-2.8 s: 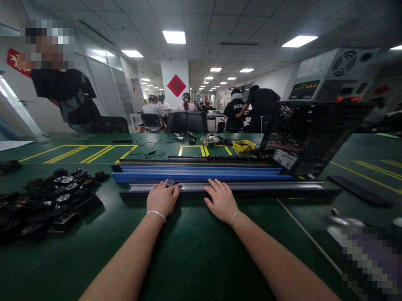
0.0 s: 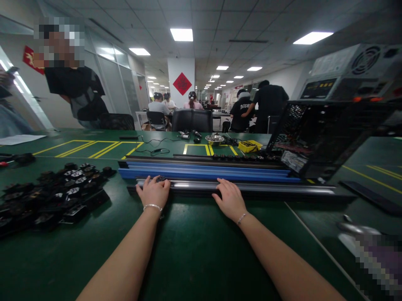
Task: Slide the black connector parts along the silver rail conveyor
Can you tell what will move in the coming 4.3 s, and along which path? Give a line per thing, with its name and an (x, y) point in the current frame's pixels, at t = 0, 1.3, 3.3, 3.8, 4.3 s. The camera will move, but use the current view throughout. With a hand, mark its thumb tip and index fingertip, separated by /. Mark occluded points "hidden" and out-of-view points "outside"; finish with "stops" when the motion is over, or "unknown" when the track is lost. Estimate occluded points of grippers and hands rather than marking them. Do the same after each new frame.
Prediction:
black connector block: (161, 180) (149, 179) hidden hidden (128, 179)
left hand: (167, 180)/(169, 184) (155, 179)/(160, 181) unknown

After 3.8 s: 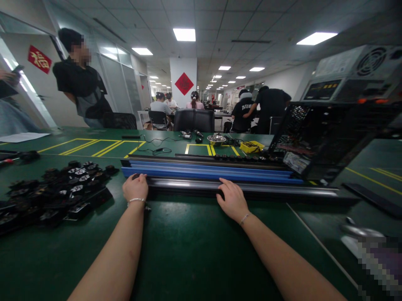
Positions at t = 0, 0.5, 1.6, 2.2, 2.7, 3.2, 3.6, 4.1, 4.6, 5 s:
black connector block: hidden (130, 177) hidden hidden hidden (109, 193) stops
silver rail loaded with black connectors: (231, 158) (231, 158) (231, 158) (231, 158) (231, 158) (231, 158) (233, 158) (232, 157) (232, 156) (237, 147)
black connector block: hidden hidden hidden hidden hidden hidden hidden hidden (221, 156) (225, 146)
right hand: (219, 194)/(217, 191) (219, 195)/(218, 191) (219, 195)/(218, 191) (219, 196)/(218, 192) (218, 196)/(217, 192) (225, 160)/(226, 153) (223, 161)/(222, 156) (221, 159)/(221, 155) (224, 162)/(220, 153) (229, 155)/(223, 143)

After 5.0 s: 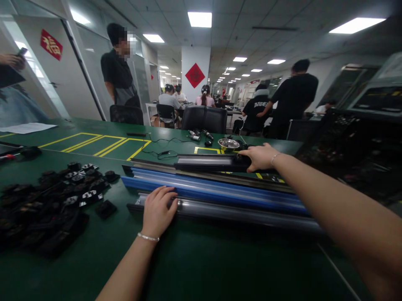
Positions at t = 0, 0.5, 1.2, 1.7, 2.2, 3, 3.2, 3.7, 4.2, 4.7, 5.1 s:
long silver rail: (239, 214) (238, 215) (231, 202) (229, 202) (229, 203) (236, 203) stops
silver rail loaded with black connectors: (258, 164) (281, 190) (279, 244) (284, 241) (285, 239) (263, 231) (262, 233) (265, 230) (258, 228) stops
black connector block: (242, 159) (258, 183) (249, 232) (260, 231) (261, 229) (240, 221) (239, 220) (235, 219) (231, 218) (226, 217) (217, 217)
left hand: (177, 200)/(178, 196) (194, 217)/(192, 210) (182, 205)/(184, 194) (161, 187)/(165, 185) (156, 185)/(161, 182) (177, 195)/(180, 194) (210, 225)/(211, 206) (214, 230)/(215, 217) (202, 227)/(206, 211) (204, 230)/(212, 212) (198, 228)/(211, 219)
right hand: (246, 171)/(238, 155) (265, 201)/(252, 172) (265, 260)/(246, 216) (273, 257)/(253, 216) (272, 253)/(254, 216) (231, 238)/(233, 216) (230, 237)/(232, 215) (229, 234)/(230, 212) (230, 230)/(236, 211) (229, 233)/(228, 211) (227, 236)/(222, 214)

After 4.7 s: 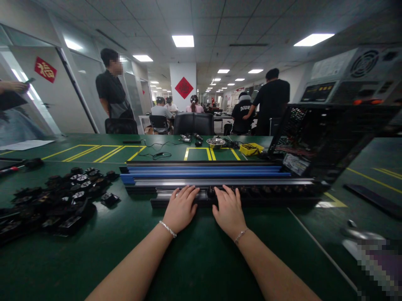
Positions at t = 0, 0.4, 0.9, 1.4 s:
black connector block: (212, 193) (205, 194) (202, 193) (202, 194)
right hand: (215, 204)/(214, 189) (213, 207)/(209, 191) (211, 211)/(206, 191) (212, 212)/(205, 194)

